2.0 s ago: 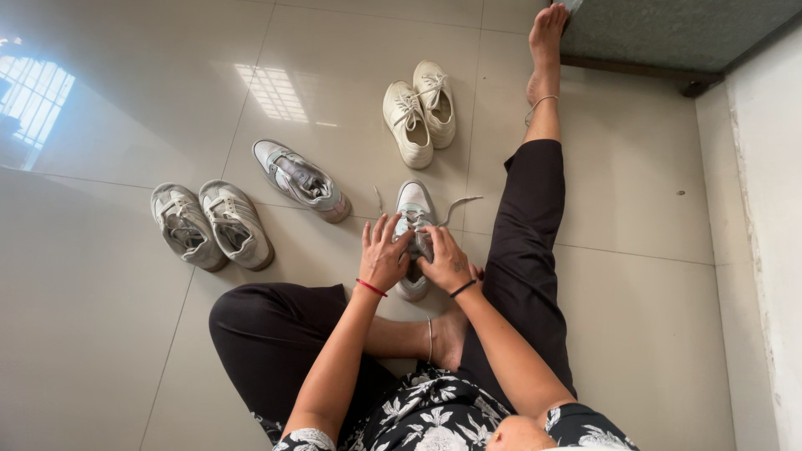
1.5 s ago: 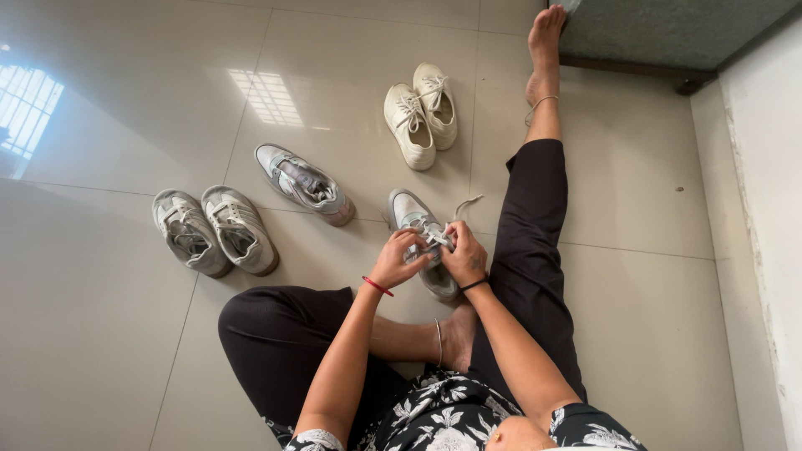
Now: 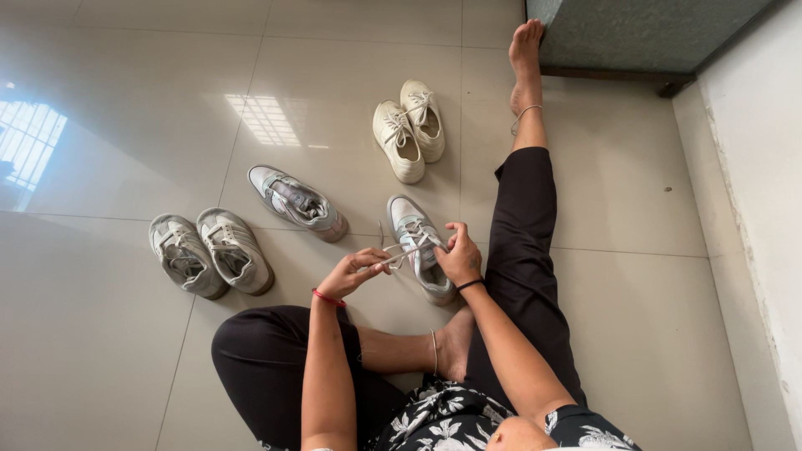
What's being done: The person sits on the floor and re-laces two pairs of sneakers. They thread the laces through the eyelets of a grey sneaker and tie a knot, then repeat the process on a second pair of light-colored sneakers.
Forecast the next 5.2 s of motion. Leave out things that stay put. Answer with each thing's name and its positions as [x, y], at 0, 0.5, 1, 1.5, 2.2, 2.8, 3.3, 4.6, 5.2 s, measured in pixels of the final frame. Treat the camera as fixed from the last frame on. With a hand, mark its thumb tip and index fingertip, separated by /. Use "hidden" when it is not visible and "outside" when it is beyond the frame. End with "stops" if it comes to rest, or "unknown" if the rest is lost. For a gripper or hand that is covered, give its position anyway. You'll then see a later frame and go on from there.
grey and white sneaker: [420, 248] [411, 255] [416, 256] [413, 256] [412, 255] [412, 256] [408, 264] [415, 267] [418, 262]
grey shoelace: [407, 248] [399, 248] [395, 240] [413, 243] [412, 243] [401, 236] [416, 244] [408, 254] [387, 241]
left hand: [384, 266]/[390, 271] [358, 249]/[362, 259] [388, 248]/[373, 232] [397, 262]/[394, 228] [397, 262]/[396, 231] [401, 260]/[394, 232] [410, 271]/[408, 249] [397, 270]/[398, 272] [329, 243]/[346, 233]
right hand: [439, 248]/[450, 226] [423, 260]/[430, 238] [419, 262]/[418, 245] [442, 238]/[436, 236] [446, 239]/[447, 235] [409, 258]/[408, 252] [438, 249]/[451, 214] [428, 263]/[426, 243] [432, 260]/[433, 238]

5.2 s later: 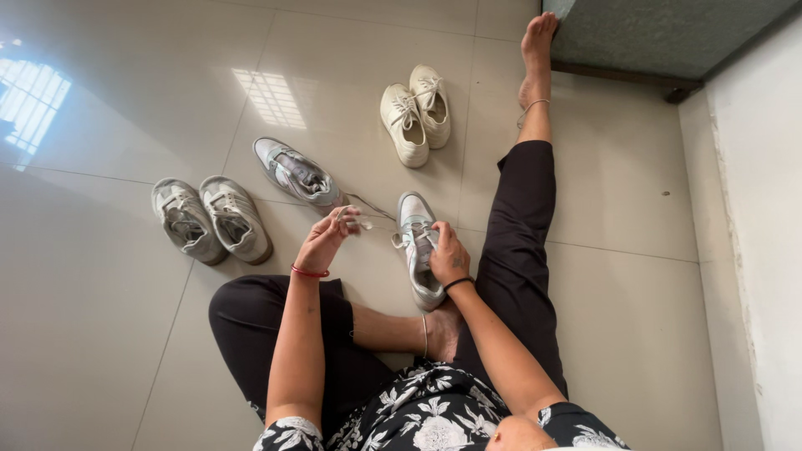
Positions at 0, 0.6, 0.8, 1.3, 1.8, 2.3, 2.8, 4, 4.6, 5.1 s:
grey shoelace: [391, 224] [400, 220] [413, 229] [408, 228] [436, 232] [411, 229] [430, 243] [403, 233] [392, 230] [393, 235]
left hand: [333, 222]/[350, 214] [419, 258]/[410, 221] [408, 253]/[405, 221] [409, 253]/[406, 222] [404, 251]/[400, 223] [405, 251]/[399, 224] [405, 252]/[400, 229] [394, 241]/[394, 247] [361, 232]/[369, 239] [387, 246]/[385, 234]
right hand: [434, 248]/[436, 226] [418, 245]/[419, 239] [435, 236]/[432, 235] [416, 245]/[419, 238] [479, 218]/[482, 219] [423, 237]/[426, 234] [450, 231]/[469, 203] [436, 245]/[431, 214] [444, 240]/[440, 209] [442, 245]/[438, 212]

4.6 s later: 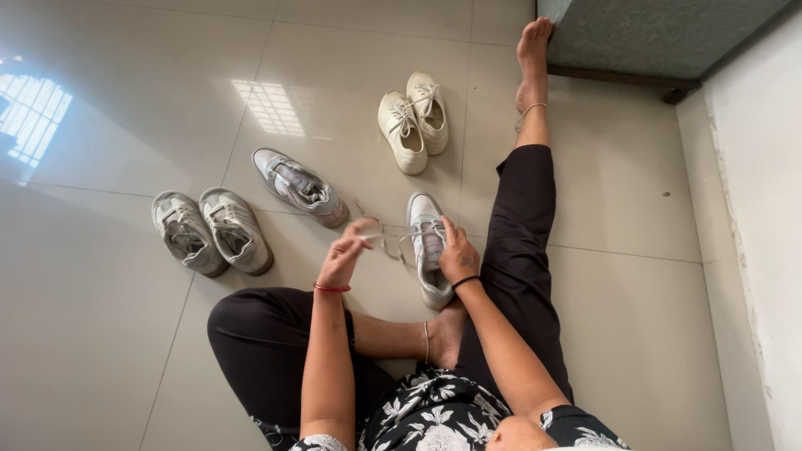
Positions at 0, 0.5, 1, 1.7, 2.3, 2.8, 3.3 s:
grey shoelace: [396, 239] [397, 244] [386, 229] [383, 230] [384, 230] [420, 233] [382, 228]
left hand: [365, 242]/[373, 249] [392, 255]/[389, 243] [333, 224]/[338, 224] [413, 254]/[407, 226] [413, 258]/[410, 230] stops
right hand: [448, 247]/[443, 216] [446, 252]/[442, 219] [448, 253]/[443, 221] [425, 237]/[427, 232] [422, 243]/[425, 234] [485, 214]/[492, 213] [417, 243]/[420, 239]

